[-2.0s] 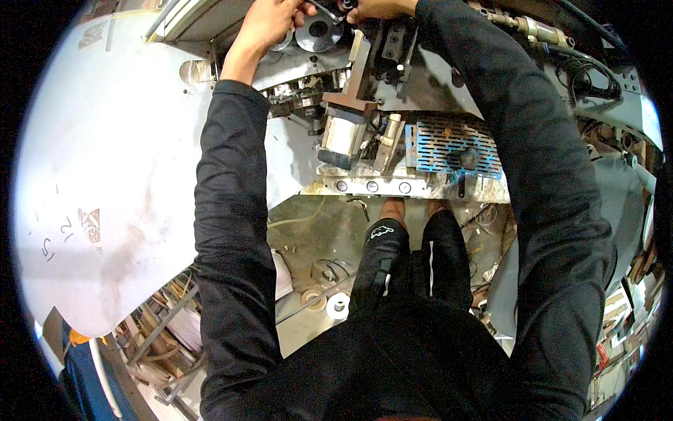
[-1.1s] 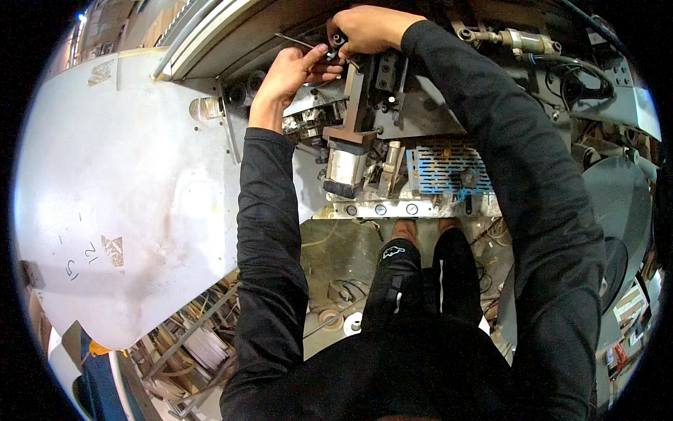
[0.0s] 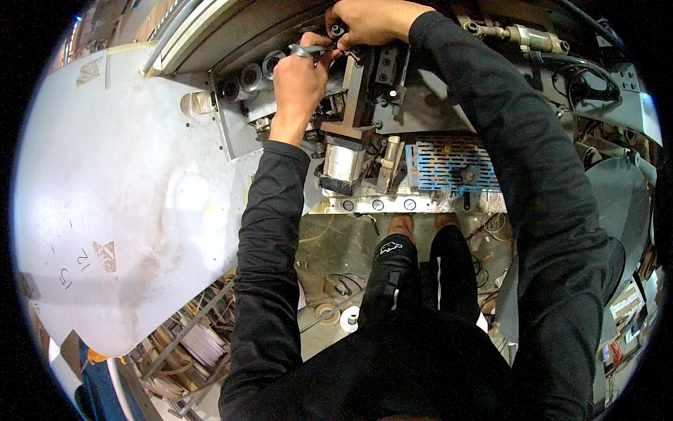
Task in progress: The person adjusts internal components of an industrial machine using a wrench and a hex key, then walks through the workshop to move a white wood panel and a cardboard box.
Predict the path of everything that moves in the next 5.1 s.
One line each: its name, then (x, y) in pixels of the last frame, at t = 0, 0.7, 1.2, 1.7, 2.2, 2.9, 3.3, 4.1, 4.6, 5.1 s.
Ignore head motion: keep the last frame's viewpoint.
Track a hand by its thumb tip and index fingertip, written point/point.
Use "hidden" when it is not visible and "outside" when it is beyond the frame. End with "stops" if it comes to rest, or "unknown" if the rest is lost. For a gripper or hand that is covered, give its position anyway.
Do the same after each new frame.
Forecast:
silver open-ended wrench: (312, 49) (268, 51) (304, 32) (304, 34) (316, 48) (311, 37) (311, 41) (323, 75) (288, 60) (316, 40)
left hand: (326, 51)/(321, 46) (292, 43)/(297, 44) (312, 31)/(312, 46) (325, 42)/(320, 43) (332, 51)/(321, 48) (325, 41)/(323, 50) (330, 52)/(316, 46) (322, 62)/(328, 50) (317, 56)/(314, 53) (321, 36)/(320, 54)

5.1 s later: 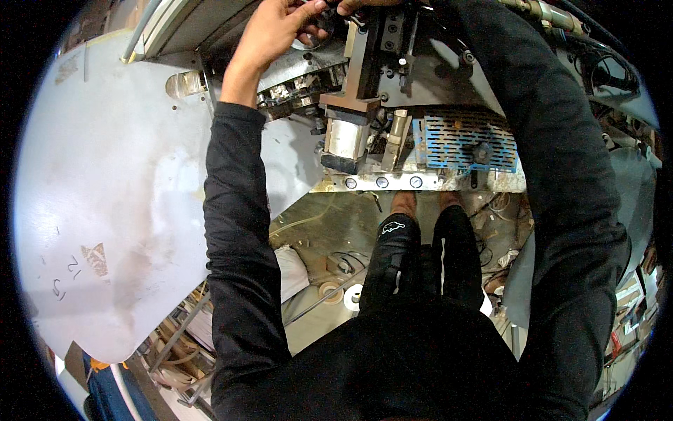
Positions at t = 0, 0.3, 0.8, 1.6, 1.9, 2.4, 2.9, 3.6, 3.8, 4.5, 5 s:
silver open-ended wrench: (311, 6) (293, 7) (296, 6) (299, 5) (307, 6) (306, 5) (267, 59) (446, 142) stops
left hand: (317, 2)/(317, 22) (320, 5)/(317, 23) (330, 12)/(333, 19) (341, 17)/(320, 12) (328, 15)/(315, 15) (331, 16)/(317, 9) (296, 71)/(316, 74) (413, 162)/(398, 147) (308, 61)/(304, 60) outside outside
right hand: (343, 12)/(347, 0) (339, 13)/(344, 1) (339, 11)/outside (338, 15)/outside (336, 16)/(348, 0) (336, 15)/outside (482, 43)/(498, 25) (497, 43)/(529, 48) (524, 52)/(539, 40) (519, 50)/(547, 48) (532, 48)/(552, 57)

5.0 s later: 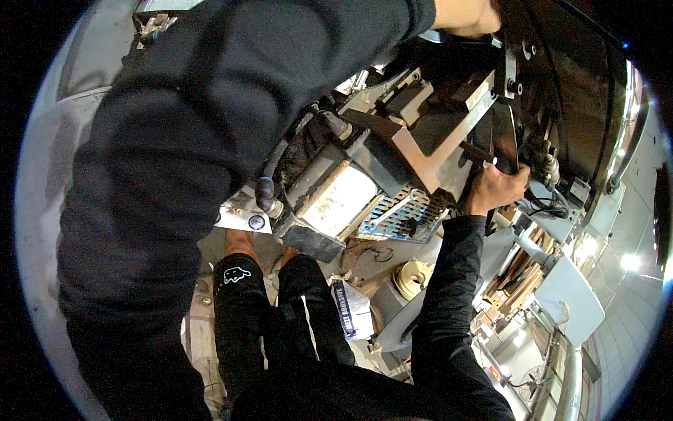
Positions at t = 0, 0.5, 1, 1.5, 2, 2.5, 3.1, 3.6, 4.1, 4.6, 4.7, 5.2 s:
left hand: (462, 21)/(468, 16) (472, 19)/(472, 12) outside (191, 244)/(201, 220) (226, 294)/(230, 288) (246, 285)/(249, 278) (247, 281)/(248, 276) (251, 279)/(252, 276) (260, 283)/(261, 279) (267, 282)/(265, 281) (265, 282)/(263, 281) (260, 283)/(261, 280)
right hand: (497, 157)/(511, 174) (490, 147)/(512, 170) (487, 146)/(511, 169) (488, 149)/(519, 157) (494, 165)/(523, 175) (487, 155)/(518, 157) (487, 152)/(514, 156) (484, 148)/(512, 156) (488, 147)/(515, 152) (490, 140)/(519, 143) (490, 143)/(517, 143) (489, 141)/(517, 152)

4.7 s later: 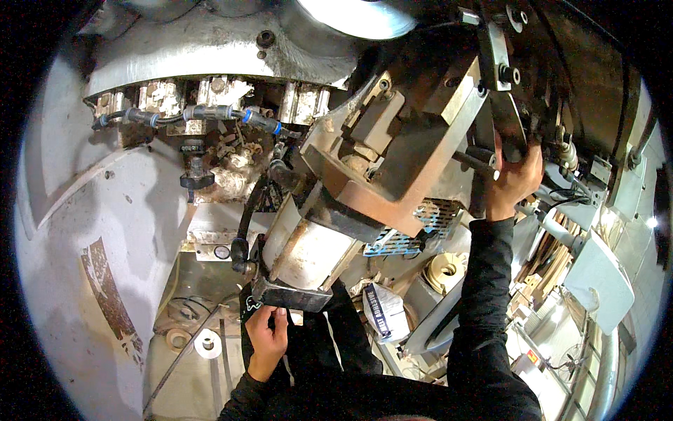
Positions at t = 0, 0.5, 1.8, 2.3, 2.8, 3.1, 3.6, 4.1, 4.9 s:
silver open-ended wrench: (383, 238) (383, 238) (383, 238) (402, 219) (400, 230) (420, 323) (395, 43) (398, 121) (488, 102)
left hand: (282, 310)/(280, 309) (277, 311)/(279, 308) (397, 268)/(399, 253) (395, 235)/(394, 226) (399, 254)/(396, 249) (414, 327)/(409, 311) (495, 61)/(454, 41) (456, 114)/(442, 105) (487, 115)/(494, 101)
right hand: (496, 134)/(526, 130) (496, 132)/(528, 139) (500, 139)/(529, 139) (495, 131)/(527, 137) (516, 157)/(549, 157) (517, 50)/(531, 11) (479, 46)/(492, 26) (473, 44)/(489, 23) (471, 45)/(467, 14)

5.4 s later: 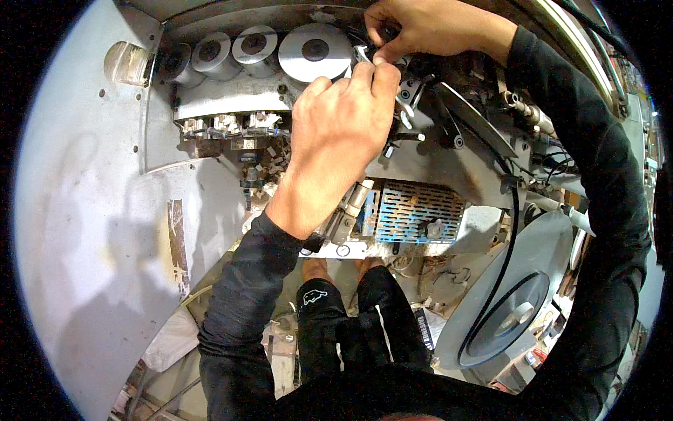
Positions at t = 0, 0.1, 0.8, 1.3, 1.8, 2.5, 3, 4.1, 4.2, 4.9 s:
silver open-ended wrench: (384, 87) (387, 87) (388, 83) (354, 45) (228, 200) (243, 291) (244, 293) (261, 277) (263, 280) (388, 273)
left hand: (389, 89)/(383, 76) (388, 88)/(383, 75) (384, 84)/(383, 75) outside/(349, 26) (199, 204)/(230, 187) (232, 300)/(246, 294) (229, 303)/(246, 295) (239, 300)/(266, 284) (239, 300)/(267, 287) (386, 277)/(386, 269)
right hand: (378, 60)/(385, 42) (380, 60)/(386, 42) (380, 58)/(384, 41) (374, 64)/(379, 40) (375, 61)/(394, 43) (383, 60)/(403, 37) (457, 50)/(459, 27) (491, 134)/(512, 129) (491, 133)/(513, 130) (478, 134)/(505, 125)

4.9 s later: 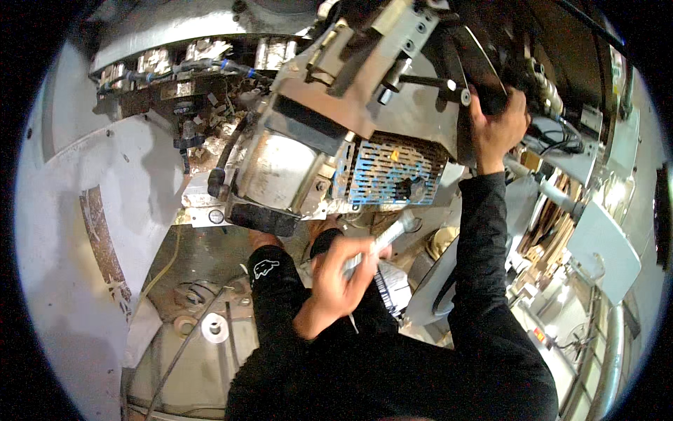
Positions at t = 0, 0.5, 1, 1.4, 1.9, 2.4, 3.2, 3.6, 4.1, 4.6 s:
silver open-ended wrench: (373, 247) (385, 171) stops
left hand: (370, 252)/(369, 243) (370, 241)/(370, 215) outside outside outside outside outside outside outside outside
right hand: (471, 91)/(503, 88) (468, 91)/(498, 90) (465, 80)/(500, 94) (469, 84)/(502, 97) (470, 83)/(503, 100) (471, 83)/(504, 100) (469, 81)/(503, 99) (466, 82)/(501, 94) (501, 72)/(526, 63) outside

